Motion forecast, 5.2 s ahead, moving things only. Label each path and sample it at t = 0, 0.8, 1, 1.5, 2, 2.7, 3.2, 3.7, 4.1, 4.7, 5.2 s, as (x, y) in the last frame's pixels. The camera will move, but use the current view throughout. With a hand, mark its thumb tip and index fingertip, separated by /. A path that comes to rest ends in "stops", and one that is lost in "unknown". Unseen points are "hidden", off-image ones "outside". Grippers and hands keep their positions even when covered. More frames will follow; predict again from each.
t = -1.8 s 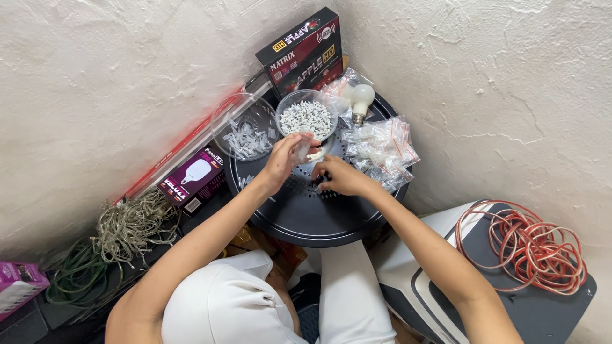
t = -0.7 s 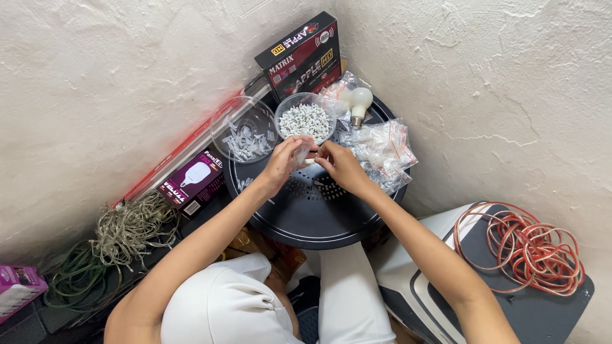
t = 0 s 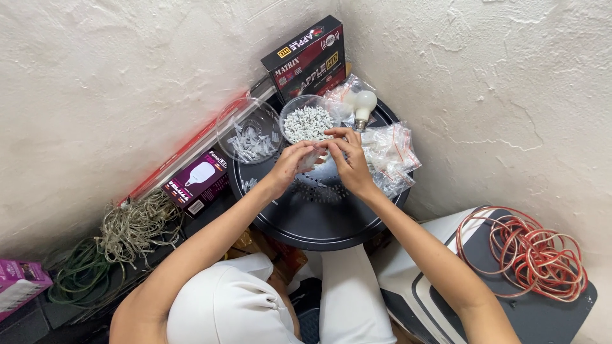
left hand: (313, 146)/(320, 148) (317, 148)/(325, 148) (318, 148)/(328, 149) (314, 142)/(331, 157) (301, 135)/(321, 146) (303, 135)/(323, 147) (313, 145)/(325, 153) (320, 145)/(331, 149) (323, 155)/(325, 150) (316, 146)/(321, 147) (318, 148)/(321, 149)
right hand: (328, 143)/(318, 145) (334, 144)/(322, 151) (328, 148)/(310, 152) (320, 157)/(320, 156) (334, 145)/(335, 138) (326, 171)/(329, 171) (325, 148)/(324, 145) (331, 153)/(327, 154) (323, 152)/(326, 143) (326, 147)/(326, 146) (325, 148)/(326, 148)

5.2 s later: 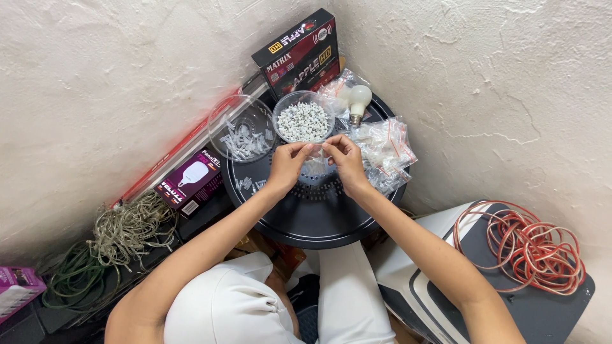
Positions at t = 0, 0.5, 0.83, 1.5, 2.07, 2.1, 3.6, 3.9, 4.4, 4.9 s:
small clear zip bag: (317, 160) (315, 155) (316, 155) (314, 160) (311, 162) (312, 161) (313, 154) (320, 153) (381, 144) (386, 131)
left hand: (315, 145)/(317, 146) (314, 143)/(313, 142) (311, 141)/(312, 140) (314, 146)/(314, 148) (308, 148)/(309, 152) (308, 148)/(309, 152) (307, 147)/(309, 151) (317, 153)/(313, 151) (328, 170)/(329, 166) (326, 171)/(331, 168)
right hand: (322, 145)/(323, 145) (319, 142)/(320, 140) (322, 141)/(321, 139) (316, 146)/(317, 145) (315, 150)/(315, 148) (315, 150)/(315, 148) (318, 146)/(318, 146) (321, 149)/(322, 145) (384, 153)/(383, 151) (404, 131)/(406, 128)

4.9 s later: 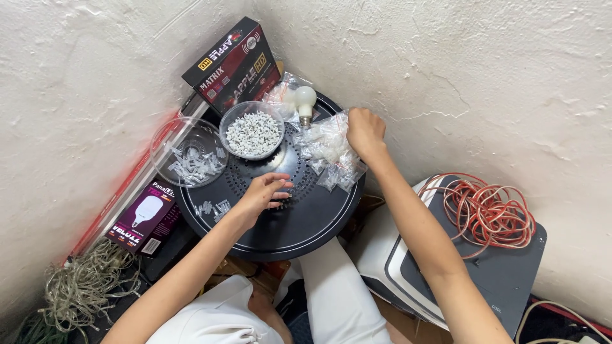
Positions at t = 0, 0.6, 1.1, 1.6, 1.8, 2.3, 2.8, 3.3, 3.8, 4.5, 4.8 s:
left hand: (282, 181)/(288, 177) (281, 180)/(286, 177) (257, 184)/(257, 183) (166, 166)/(148, 150) (164, 173)/(145, 160) (170, 184)/(164, 176) (166, 182)/(161, 177) (170, 182)/(164, 178) (169, 180)/(163, 176) (163, 182)/(158, 175) (163, 175)/(160, 168)
right hand: (354, 126)/(355, 123) (337, 143)/(340, 139) (314, 146)/(319, 143) (252, 194)/(250, 187) (234, 189)/(234, 172) (229, 182)/(233, 159) (229, 183)/(219, 158) (225, 194)/(212, 185) (222, 195)/(208, 187) (226, 197)/(211, 184) (228, 203)/(212, 189)

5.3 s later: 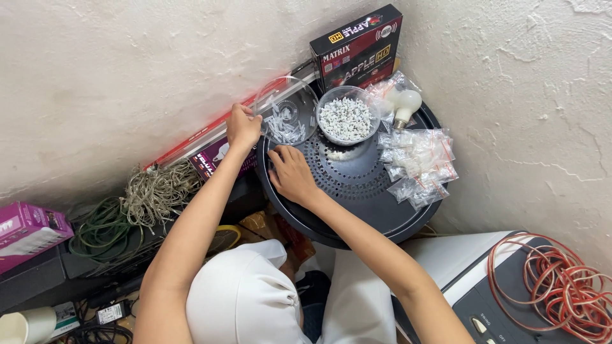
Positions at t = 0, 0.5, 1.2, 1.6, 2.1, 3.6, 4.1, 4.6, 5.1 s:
left hand: (257, 117)/(250, 114) (257, 116)/(250, 114) (301, 145)/(303, 141) (290, 163)/(295, 159) (304, 158)/(307, 155) (288, 163)/(294, 156) (289, 166)/(294, 160) (289, 163)/(294, 162) (304, 162)/(302, 155)
right hand: (270, 169)/(268, 152) (286, 177)/(287, 168) (316, 192)/(315, 158) (312, 180)/(312, 173) (316, 170)/(317, 170) (321, 176)/(321, 167) (307, 182)/(308, 176) (307, 178)/(308, 169) (313, 173)/(313, 168)

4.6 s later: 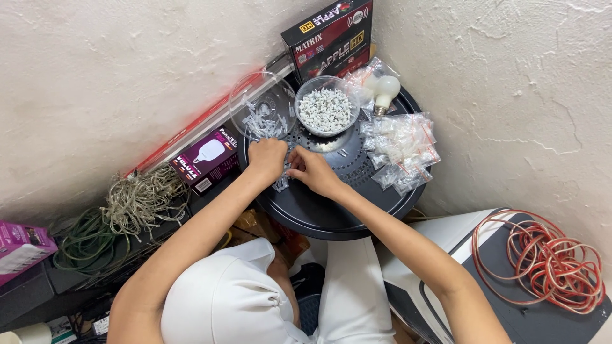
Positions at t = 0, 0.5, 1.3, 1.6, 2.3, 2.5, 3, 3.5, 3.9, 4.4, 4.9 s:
left hand: (272, 159)/(277, 156) (287, 156)/(284, 149) (322, 183)/(320, 169) (326, 168)/(316, 153) (330, 158)/(327, 149) (329, 157)/(326, 150) (326, 149)/(319, 146) (279, 152)/(279, 143) (283, 154)/(281, 141) (286, 151)/(285, 146) (318, 156)/(319, 152)
right hand: (289, 172)/(290, 163) (296, 166)/(295, 162) (342, 153)/(344, 149) (350, 161)/(356, 152) (353, 151)/(356, 149) (350, 153)/(356, 150) (347, 150)/(351, 150) (307, 169)/(304, 162) (297, 173)/(297, 168) (305, 168)/(305, 168) (326, 154)/(324, 153)

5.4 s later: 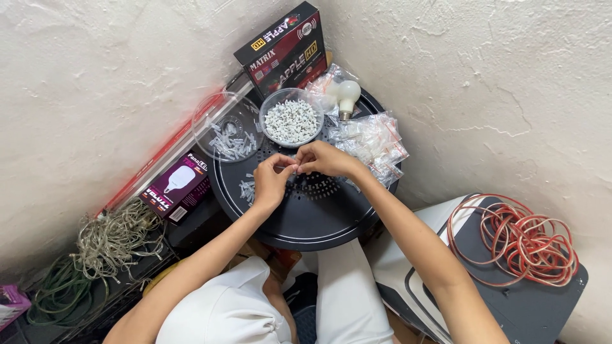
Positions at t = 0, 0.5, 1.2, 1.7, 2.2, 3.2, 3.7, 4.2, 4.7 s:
left hand: (294, 170)/(294, 165) (289, 171)/(292, 168) (265, 168)/(266, 166) (246, 182)/(246, 180) (246, 180)/(245, 174) (280, 170)/(283, 164) (282, 167)/(284, 161) (281, 166)/(283, 161) (286, 174)/(287, 170)
right hand: (300, 171)/(297, 168) (323, 168)/(321, 162) (303, 169)/(302, 162) (265, 194)/(267, 187) (265, 192)/(267, 190) (290, 168)/(287, 164) (290, 166)/(288, 161) (291, 167)/(290, 163) (302, 176)/(300, 171)

